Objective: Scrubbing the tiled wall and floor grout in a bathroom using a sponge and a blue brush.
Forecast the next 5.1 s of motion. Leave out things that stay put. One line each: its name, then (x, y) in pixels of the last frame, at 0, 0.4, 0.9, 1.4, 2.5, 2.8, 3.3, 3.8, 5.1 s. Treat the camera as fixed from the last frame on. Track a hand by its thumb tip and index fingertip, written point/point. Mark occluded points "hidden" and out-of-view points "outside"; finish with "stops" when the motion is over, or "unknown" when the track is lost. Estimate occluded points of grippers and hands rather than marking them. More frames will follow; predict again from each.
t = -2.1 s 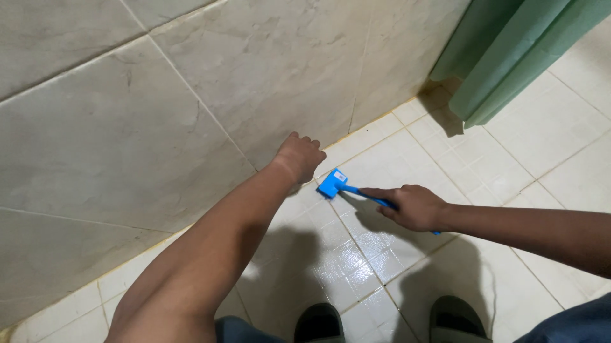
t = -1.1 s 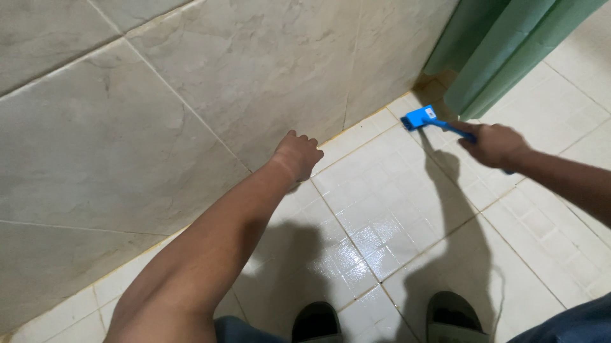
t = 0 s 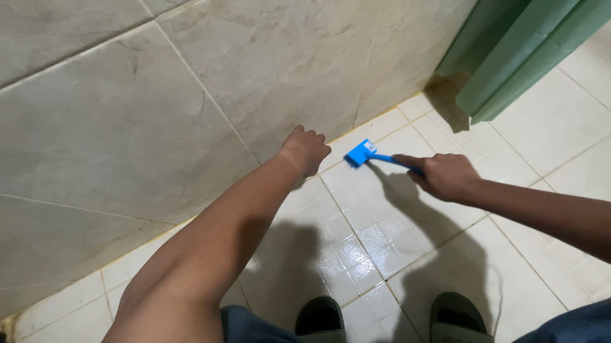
blue scrub brush: (380, 158) (433, 127) (409, 141) (337, 184) (435, 117) (406, 131) (340, 168) (360, 149) (409, 146)
left hand: (311, 163)/(319, 156) (312, 164)/(319, 158) (306, 165)/(315, 158) (303, 167)/(309, 162) (320, 166)/(325, 161) (315, 169)/(320, 163) (302, 174)/(306, 169) (315, 172)/(316, 166) (324, 163)/(324, 160)
right hand: (409, 176)/(394, 155) (453, 146)/(445, 129) (423, 159)/(414, 140) (357, 204)/(339, 180) (449, 135)/(447, 122) (417, 148)/(412, 130) (355, 186)/(342, 165) (381, 167)/(366, 149) (417, 160)/(412, 143)

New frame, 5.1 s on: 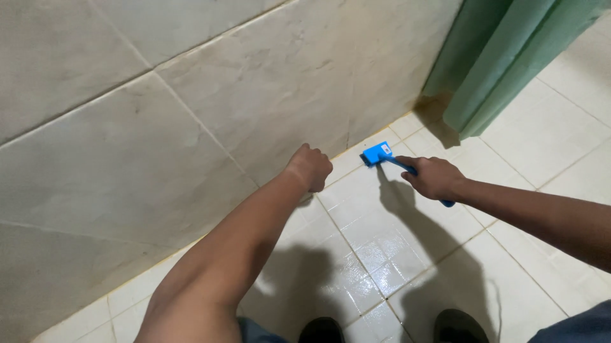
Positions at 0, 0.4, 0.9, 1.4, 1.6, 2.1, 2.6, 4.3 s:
blue scrub brush: (394, 161) (391, 156) (409, 147) (425, 160) (409, 155) (379, 156) (303, 203) (338, 146)
left hand: (314, 180)/(315, 177) (325, 179)/(326, 174) (357, 149)/(357, 140) (354, 135)/(355, 129) (344, 137)/(345, 130) (346, 149)/(346, 141) (290, 173)/(292, 168) (238, 234)/(243, 202)
right hand: (403, 173)/(397, 158) (403, 171)/(397, 156) (425, 160)/(423, 147) (435, 168)/(434, 153) (418, 167)/(418, 152) (387, 169)/(391, 153) (314, 214)/(304, 197) (353, 159)/(355, 148)

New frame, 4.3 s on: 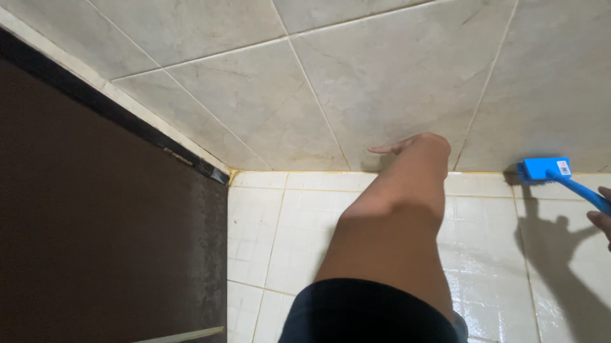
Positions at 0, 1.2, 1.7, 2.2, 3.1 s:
blue scrub brush: (571, 185) (543, 183) outside outside outside
left hand: (435, 210)/(456, 183) (468, 216)/(490, 158) (447, 223)/(482, 182) (504, 220)/(537, 189) (498, 195)/(507, 191)
right hand: (583, 212)/(597, 201) (577, 217)/(576, 191) outside outside outside

